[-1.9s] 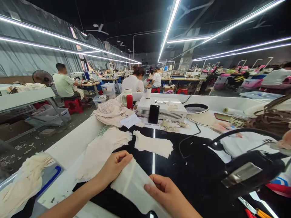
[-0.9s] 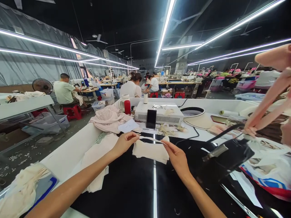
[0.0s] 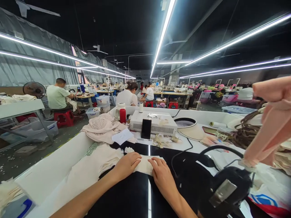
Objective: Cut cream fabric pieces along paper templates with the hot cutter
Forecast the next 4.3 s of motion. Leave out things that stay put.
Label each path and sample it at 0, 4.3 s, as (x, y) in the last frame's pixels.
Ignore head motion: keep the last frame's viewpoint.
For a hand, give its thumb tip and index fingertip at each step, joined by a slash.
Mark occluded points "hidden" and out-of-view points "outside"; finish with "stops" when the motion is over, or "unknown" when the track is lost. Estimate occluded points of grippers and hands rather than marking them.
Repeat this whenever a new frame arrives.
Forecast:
left hand: (139, 160)/(142, 159) (134, 202)/outside
right hand: (157, 167)/(148, 160) outside

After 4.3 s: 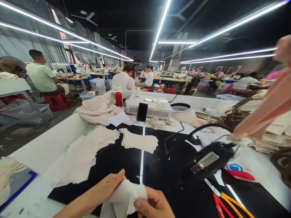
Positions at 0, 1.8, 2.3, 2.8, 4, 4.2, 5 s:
cream fabric piece: (125, 197) (127, 180) (131, 182) (134, 188) (136, 198) stops
black handheld hot cutter: (210, 160) (210, 160) (210, 160) (210, 160) (185, 151) stops
left hand: (129, 171)/(119, 192) (121, 185)/(120, 192) (136, 184)/(139, 182) (147, 195)/(150, 193) (151, 180)/(151, 181) (150, 180)/(152, 179) (149, 179)/(152, 173)
right hand: (135, 199)/(132, 209) (140, 196)/(134, 193) unknown

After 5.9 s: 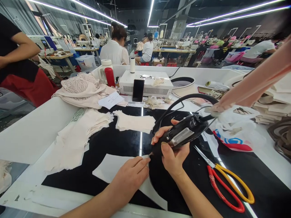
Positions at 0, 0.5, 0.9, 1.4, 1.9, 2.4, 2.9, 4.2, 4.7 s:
cream fabric piece: (127, 172) (127, 172) (127, 172) (127, 172) (127, 172) (127, 172) (127, 173) (117, 161) (117, 161)
black handheld hot cutter: (179, 134) (179, 134) (178, 133) (178, 133) (177, 133) (175, 133) (175, 133) (202, 155) (201, 155)
left hand: (144, 170)/(148, 170) (147, 170)/(149, 166) (149, 171)/(150, 164) (147, 170)/(149, 164) (146, 168)/(149, 163) (147, 168)/(149, 165) (147, 168)/(150, 165) (151, 184)/(152, 174) (150, 183)/(153, 174)
right hand: (162, 140)/(172, 125) (161, 139)/(171, 125) (160, 139)/(172, 123) (162, 140)/(173, 122) (160, 139)/(172, 123) (158, 139)/(170, 123) (158, 139)/(170, 123) (176, 161)/(187, 139) (174, 161)/(187, 140)

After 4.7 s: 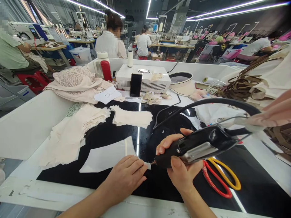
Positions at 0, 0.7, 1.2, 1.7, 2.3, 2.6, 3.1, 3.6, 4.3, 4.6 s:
black handheld hot cutter: (196, 147) (201, 154) (203, 156) (202, 156) (201, 156) (201, 156) (201, 153) (182, 142) (191, 147) (191, 150)
left hand: (146, 175)/(149, 167) (146, 175)/(148, 168) (137, 170)/(142, 165) (138, 166)/(141, 165) (139, 159)/(140, 163) (138, 159)/(141, 162) (138, 161)/(142, 162) stops
right hand: (170, 153)/(182, 133) (173, 159)/(185, 137) (175, 161)/(186, 138) (174, 162)/(186, 139) (175, 163)/(186, 139) (174, 162)/(184, 138) (173, 157)/(184, 135) (159, 147)/(170, 128) (167, 149)/(178, 131) (166, 157)/(178, 133)

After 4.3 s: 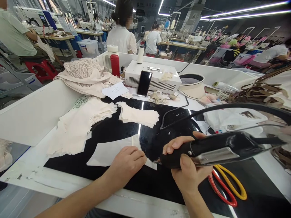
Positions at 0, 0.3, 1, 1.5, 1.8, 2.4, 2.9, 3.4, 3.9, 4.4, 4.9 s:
cream fabric piece: (118, 151) (118, 151) (118, 151) (118, 151) (125, 149) (134, 171) (129, 169) (128, 169) (127, 170) stops
black handheld hot cutter: (209, 151) (211, 155) (218, 161) (214, 159) (214, 149) (204, 135) (182, 130) (183, 129) (185, 134) (184, 142) (187, 142)
left hand: (142, 159)/(146, 161) (143, 160)/(146, 161) (143, 160)/(146, 161) (143, 160)/(147, 161) (136, 155)/(139, 154) (136, 159)/(141, 157) (138, 159)/(148, 151) (137, 161)/(141, 154) (137, 162)/(142, 153) (139, 162)/(149, 148) (137, 166)/(145, 152)
right hand: (181, 151)/(195, 133) (182, 159)/(195, 136) (186, 163)/(199, 140) (182, 159)/(198, 140) (185, 149)/(200, 134) (176, 138)/(188, 135) (162, 136)/(172, 129) (161, 135)/(171, 129) (161, 141)/(171, 136) (160, 147)/(170, 140) (161, 146)/(169, 138)

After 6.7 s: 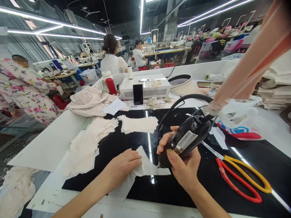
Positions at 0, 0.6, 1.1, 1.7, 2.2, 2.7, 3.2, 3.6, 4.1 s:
black handheld hot cutter: (186, 139) (191, 151) (193, 150) (163, 124) (158, 124) (161, 127) (167, 129) (173, 132) (166, 131)
left hand: (129, 162)/(142, 165) (141, 155)/(146, 156) (140, 157)/(144, 157) (139, 158)/(145, 157) (139, 158)/(145, 157) (137, 159)/(145, 159) (137, 159)/(144, 159) (144, 162)/(147, 164) (142, 166)/(147, 165)
right hand: (166, 147)/(173, 131) (172, 153)/(175, 139) (175, 156)/(178, 139) (149, 130)/(156, 118) (145, 130)/(152, 117) (147, 132)/(155, 120) (153, 135)/(160, 122) (157, 137)/(164, 125) (152, 138)/(159, 125)

